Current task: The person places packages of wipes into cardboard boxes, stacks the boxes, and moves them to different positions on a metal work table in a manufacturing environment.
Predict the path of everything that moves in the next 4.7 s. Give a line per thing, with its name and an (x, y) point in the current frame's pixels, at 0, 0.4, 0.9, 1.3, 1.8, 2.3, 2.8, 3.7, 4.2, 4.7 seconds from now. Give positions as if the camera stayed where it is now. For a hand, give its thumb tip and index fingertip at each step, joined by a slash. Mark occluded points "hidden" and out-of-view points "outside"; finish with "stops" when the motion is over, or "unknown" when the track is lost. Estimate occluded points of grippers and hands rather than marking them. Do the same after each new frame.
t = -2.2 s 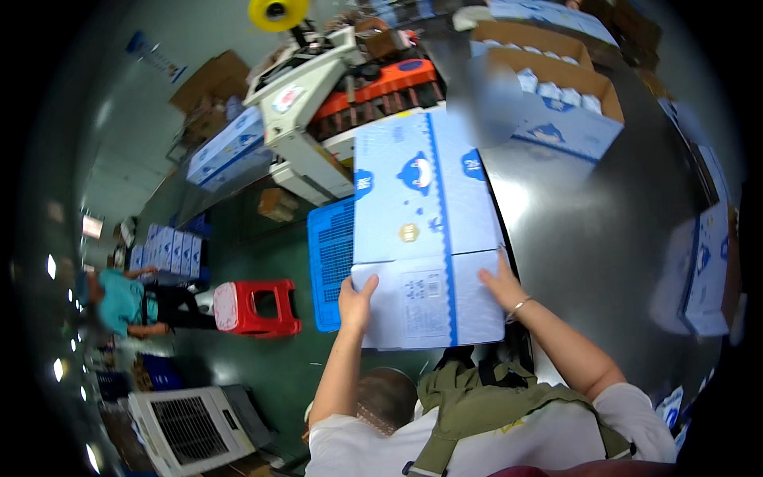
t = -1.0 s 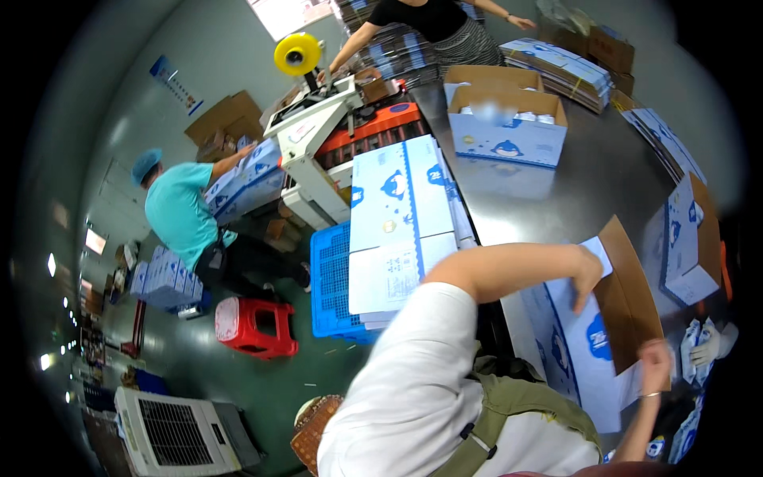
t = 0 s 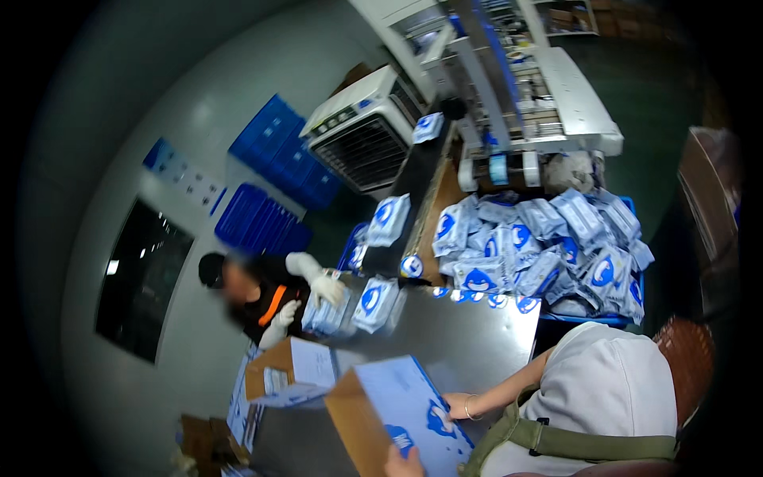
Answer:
light blue printed cardboard box: (393, 417) (404, 404) (374, 440) (359, 432) (382, 458) (377, 465) outside (386, 456) (383, 464) outside
blue and white wipes pack: hidden hidden hidden (327, 314) (327, 314) (327, 314) (327, 314) (321, 431) outside outside
blue and white wipes pack: hidden (365, 304) (365, 304) (365, 304) (365, 304) (365, 304) (365, 304) (365, 304) (365, 304) (445, 413)
left hand: (414, 450)/(403, 442) (402, 469)/(374, 471) (395, 468)/(383, 469) outside outside outside outside outside outside (460, 417)/(431, 402)
right hand: (433, 421)/(428, 406) (428, 419)/(429, 397) (414, 437)/(416, 418) (334, 458)/outside outside (426, 444)/(398, 440) (375, 254)/(348, 260) (369, 405)/(335, 391) (412, 433)/(383, 439) (459, 397)/(447, 393)

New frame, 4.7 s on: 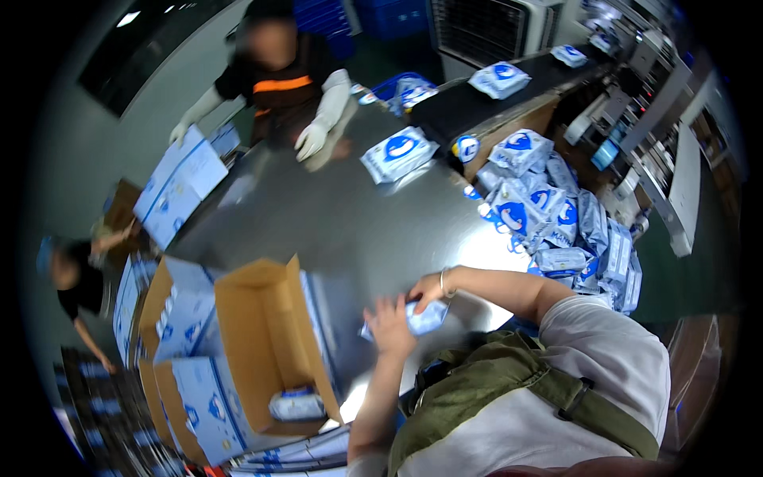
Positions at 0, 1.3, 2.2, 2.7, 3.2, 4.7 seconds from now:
blue and white wipes pack: (408, 320) (412, 356) (410, 331) (413, 336) (358, 352) (212, 417)
blue and white wipes pack: (399, 155) (434, 306) (398, 309) (398, 309) (357, 309) (206, 398)
blue and white wipes pack: (500, 80) (443, 272) (386, 280) (386, 280) (357, 265) (201, 379)
blue and white wipes pack: (569, 55) (569, 55) (569, 55) (376, 206) (328, 251) (200, 353)
left hand: (413, 330)/(399, 296) (404, 370)/(396, 348) (410, 358)/(395, 333) (403, 349)/(407, 350) (366, 364)/(338, 359) outside
right hand: (425, 309)/(412, 293) (454, 289)/(435, 276) (388, 231)/(366, 210) (391, 215)/(380, 208) (390, 200)/(366, 187) (297, 454)/(287, 436)

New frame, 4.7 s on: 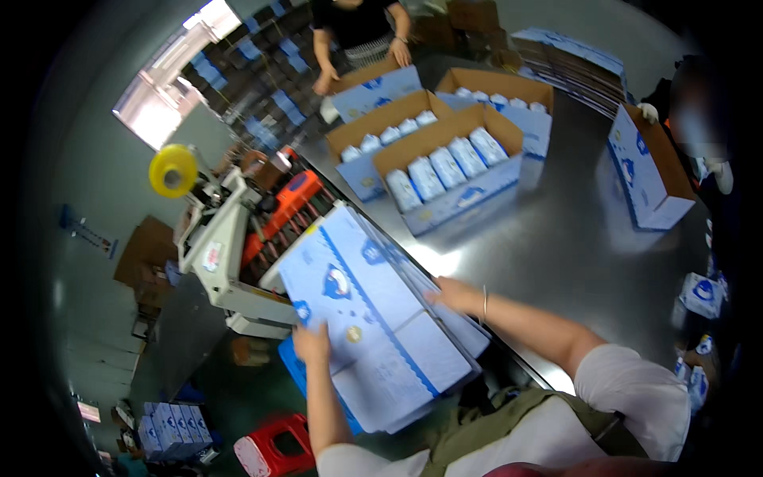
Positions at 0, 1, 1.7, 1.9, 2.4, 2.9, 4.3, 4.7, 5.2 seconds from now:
light blue printed cardboard box: (370, 316) (358, 366) (439, 317) (557, 335) (659, 293) (648, 328) (627, 320) (598, 280) (585, 280)
left hand: (329, 321)/(308, 325) (367, 380)/(344, 377) (373, 463)/(375, 403) (514, 449)/(525, 402) (528, 284)/(506, 243) (578, 303)/(582, 258) (573, 297)/(569, 278) (538, 257)/(528, 249) (535, 261)/(527, 255)
right hand: (431, 289)/(440, 268) (449, 383)/(444, 372) (581, 299)/(563, 303) (661, 249)/(646, 239) (660, 346)/(663, 348) (673, 324)/(679, 320) (619, 360)/(628, 350) (587, 327)/(580, 335) (683, 312)/(692, 292)

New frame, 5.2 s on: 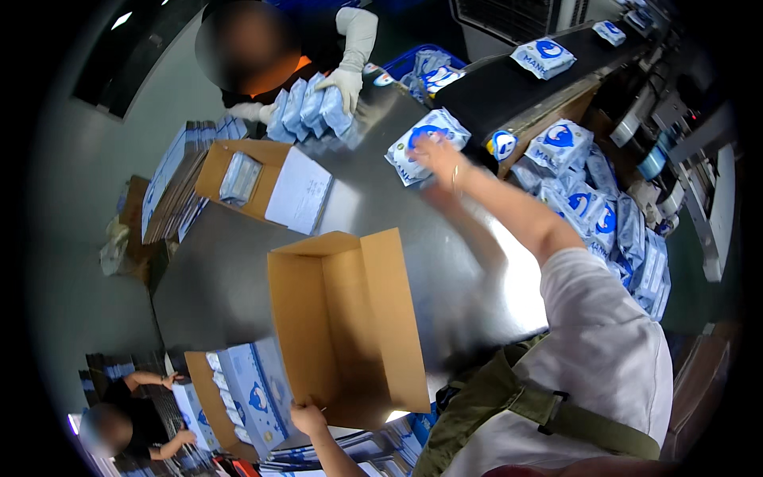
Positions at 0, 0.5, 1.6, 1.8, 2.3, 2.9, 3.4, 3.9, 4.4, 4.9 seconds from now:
light blue printed cardboard box: (346, 328) (352, 316) (296, 343) (293, 359) stops
blue and white wipes pack: (427, 145) (453, 231) (311, 409) stops
blue and white wipes pack: (544, 57) (544, 57) (544, 57) (544, 57) (544, 57) (462, 335) (443, 353) (434, 395) (437, 382) (435, 385)
blue and white wipes pack: (609, 32) (609, 32) (609, 32) (609, 32) (394, 139) (443, 355) (409, 387) (416, 381) (410, 360) (409, 360)
blue and white wipes pack: hidden hidden (635, 33) (635, 33) (635, 33) (635, 33) (635, 33) (635, 33) (472, 93) (417, 167)
left hand: (307, 396)/(302, 397) (310, 392)/(304, 391) (271, 404)/(255, 404) (290, 389)/(265, 383) (379, 427)/(360, 420) (400, 426)/(385, 419) (442, 377)/(414, 358) (419, 394)/(394, 371) (407, 395)/(398, 378) (409, 395)/(398, 377)
right hand: (437, 177)/(415, 159) (466, 237)/(455, 209) (501, 292)/(494, 266) (514, 186)/(503, 157) (413, 129)/(397, 119) (484, 325)/(447, 309) (436, 341)/(402, 301) (433, 278)/(424, 237) (501, 97)/(469, 72) (430, 171)/(407, 159)

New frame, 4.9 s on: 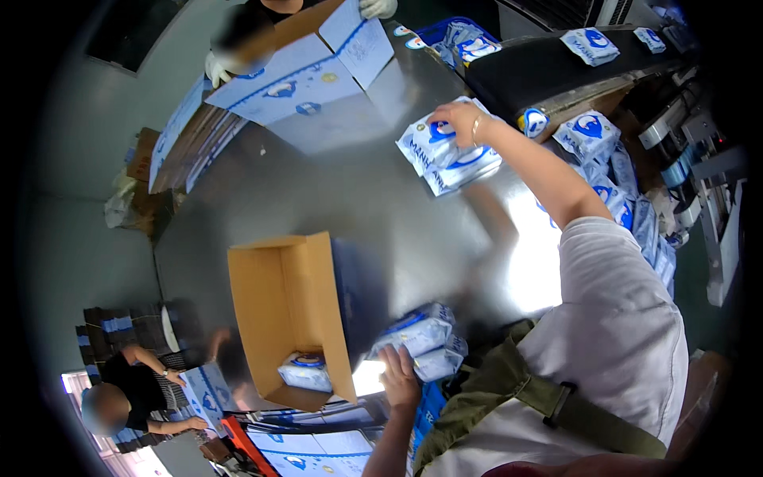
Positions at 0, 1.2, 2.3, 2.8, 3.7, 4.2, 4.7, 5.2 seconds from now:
light blue printed cardboard box: (292, 320) (292, 320) (353, 343) (277, 334) (197, 390) stops
light blue printed cardboard box: (312, 456) (312, 456) (312, 456) (321, 471) (272, 476) (359, 375) (357, 361) (396, 281)
blue and white wipes pack: (438, 360) (405, 358) (319, 359) (319, 359) hidden hidden hidden hidden
blue and white wipes pack: (414, 332) (414, 334) (335, 346) (335, 346) hidden hidden hidden hidden
blue and white wipes pack: (463, 171) (437, 269) (357, 333) (357, 333) hidden hidden hidden hidden
blue and white wipes pack: (441, 135) (441, 236) (400, 282) (400, 282) hidden hidden hidden hidden
left hand: (408, 368)/(400, 349) (404, 357)/(392, 344) (338, 385)/(323, 382) (359, 471)/outside (368, 461)/(369, 462) (337, 432)/(300, 389) (311, 354)/(273, 363) (399, 358)/(382, 339)
right hand: (454, 140)/(432, 126) (456, 227)/(436, 212) (475, 237)/(467, 242) (314, 321)/(316, 321) (258, 360)/(260, 364) (444, 334)/(454, 321) (406, 341)/(383, 304) (473, 270)/(467, 254)

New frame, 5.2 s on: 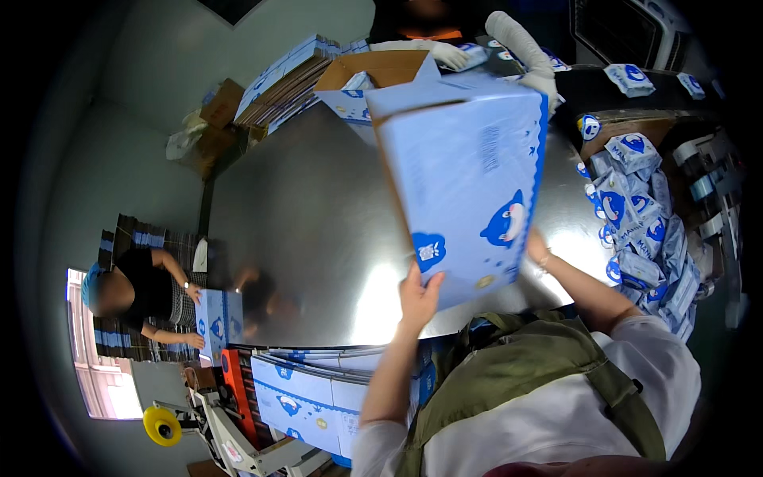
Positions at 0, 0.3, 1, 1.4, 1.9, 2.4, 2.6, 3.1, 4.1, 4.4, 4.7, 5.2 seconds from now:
light blue printed cardboard box: (465, 191) (438, 236) (396, 245) (391, 251) (382, 257) (383, 257) (383, 251) (397, 240) (374, 250) (365, 255) (373, 245) (373, 245)
blue and white wipes pack: hidden (593, 59) (593, 59) (593, 59) (593, 59) (530, 101) (538, 146) (414, 244) (361, 306) stops
blue and white wipes pack: hidden hidden (542, 94) (542, 94) (542, 94) (542, 94) (542, 94) (542, 94) (542, 94) (542, 94) (542, 94) (506, 206)
blue and white wipes pack: hidden hidden hidden hidden (660, 56) (660, 56) (660, 56) (660, 56) (660, 56) (660, 56) (529, 81) (515, 184)
left hand: (449, 272)/(438, 252) (476, 289)/(466, 273) (350, 300)/(344, 311) (345, 299)/(337, 306) (342, 307)/(330, 314) (340, 307)/(329, 313) (338, 305)/(329, 312) (341, 291)/(340, 299) (316, 295)/(310, 305) (313, 305)/(302, 308) (348, 333)/(335, 330) (487, 293)/(466, 266)
right hand: (519, 231)/(516, 220) (473, 245)/(490, 218) (442, 258)/(452, 261) (516, 139)/(514, 129) (547, 197)/(540, 182) (530, 128)/(523, 115) (538, 173)/(529, 159) (456, 224)/(442, 197) (502, 271)/(489, 248) (578, 131)/(563, 101) (544, 105)/(521, 79) (532, 220)/(512, 190)

